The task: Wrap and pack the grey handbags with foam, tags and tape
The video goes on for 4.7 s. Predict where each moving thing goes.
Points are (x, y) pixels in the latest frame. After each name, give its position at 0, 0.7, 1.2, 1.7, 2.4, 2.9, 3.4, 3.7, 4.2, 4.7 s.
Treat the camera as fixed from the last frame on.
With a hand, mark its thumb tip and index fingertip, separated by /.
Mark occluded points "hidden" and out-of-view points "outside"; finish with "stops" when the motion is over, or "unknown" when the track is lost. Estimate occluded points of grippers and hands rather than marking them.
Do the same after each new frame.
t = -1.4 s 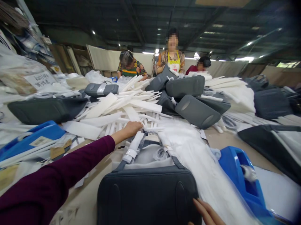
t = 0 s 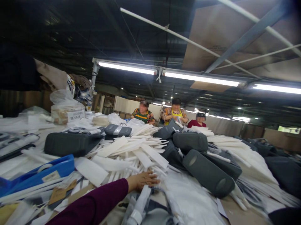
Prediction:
grey handbag with foam-wrapped handles: (153, 219) (153, 219) (153, 219) (153, 219) (153, 219) outside outside outside outside outside
left hand: (150, 190)/(154, 190) (133, 194)/(142, 196) (124, 180)/(134, 179) (117, 203)/(128, 202) (132, 181)/(134, 181) (122, 212)/outside outside outside outside outside

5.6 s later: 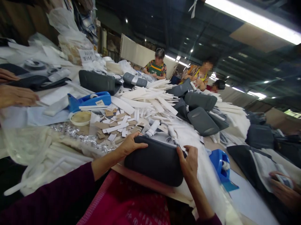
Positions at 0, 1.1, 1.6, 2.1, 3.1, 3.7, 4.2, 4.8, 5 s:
grey handbag with foam-wrapped handles: (154, 158) (145, 156) (148, 154) (155, 154) (158, 165) (159, 166) (161, 168) stops
left hand: (149, 146)/(144, 139) (131, 145)/(138, 150) (140, 143)/(141, 149) (143, 151)/(142, 153) (146, 157)/(146, 157) (148, 155)/(148, 156) (150, 152)/(149, 155) (154, 164)/(156, 166) (155, 162)/(157, 164)
right hand: (178, 146)/(182, 146) (157, 150)/(159, 148) unknown

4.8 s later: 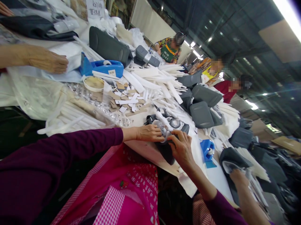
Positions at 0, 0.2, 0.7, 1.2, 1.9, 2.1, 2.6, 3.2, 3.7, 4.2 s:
grey handbag with foam-wrapped handles: (166, 141) (166, 142) (166, 141) (167, 141) (168, 140) (168, 140) (169, 138) (169, 135) stops
left hand: (160, 138)/(160, 140) (161, 137)/(162, 139) (158, 141)/(160, 138) (158, 136)/(158, 138) (157, 138)/(157, 137) (157, 137)/(155, 136) (160, 133)/(160, 134) (162, 134)/(162, 131) (163, 129)/(163, 129) (161, 127)/(162, 126)
right hand: (171, 142)/(168, 140) (172, 142)/(168, 141) (173, 142)/(169, 141) (172, 143)/(170, 140) (171, 142)/(171, 140) (172, 141)/(172, 141) (178, 137)/(177, 139) (178, 134)/(176, 135) (178, 136)/(177, 137) (179, 137)/(178, 138)

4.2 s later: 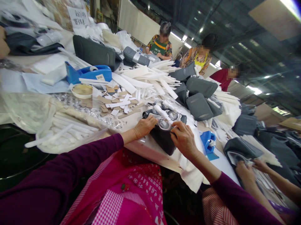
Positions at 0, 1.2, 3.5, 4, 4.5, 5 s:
grey handbag with foam-wrapped handles: (165, 133) (164, 129) hidden (169, 125) (156, 125) (160, 125)
left hand: (155, 125)/(156, 123) (156, 133)/(158, 129) unknown
right hand: (172, 132)/(172, 134) (169, 129)/(168, 130) (186, 139)/(184, 135) (174, 143)/(172, 140) (176, 138)/(175, 130) (183, 129)/(178, 125)

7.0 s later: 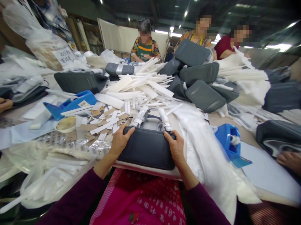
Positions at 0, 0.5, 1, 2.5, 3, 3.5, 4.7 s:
left hand: (133, 129)/(131, 128) (156, 134)/(152, 134) (153, 133)/(152, 135) (138, 116)/(140, 114) unknown
right hand: (166, 132)/(167, 136) (165, 131)/(170, 132) (167, 113)/(169, 110) (146, 135)/(145, 134) unknown

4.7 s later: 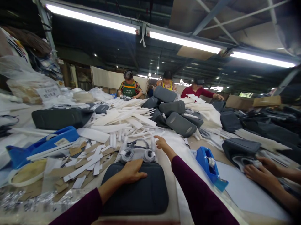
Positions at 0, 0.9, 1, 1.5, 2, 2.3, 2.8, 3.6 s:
white foam stick: hidden (177, 169) (178, 169) (175, 162) (175, 162) (174, 162) (178, 174) (173, 176)

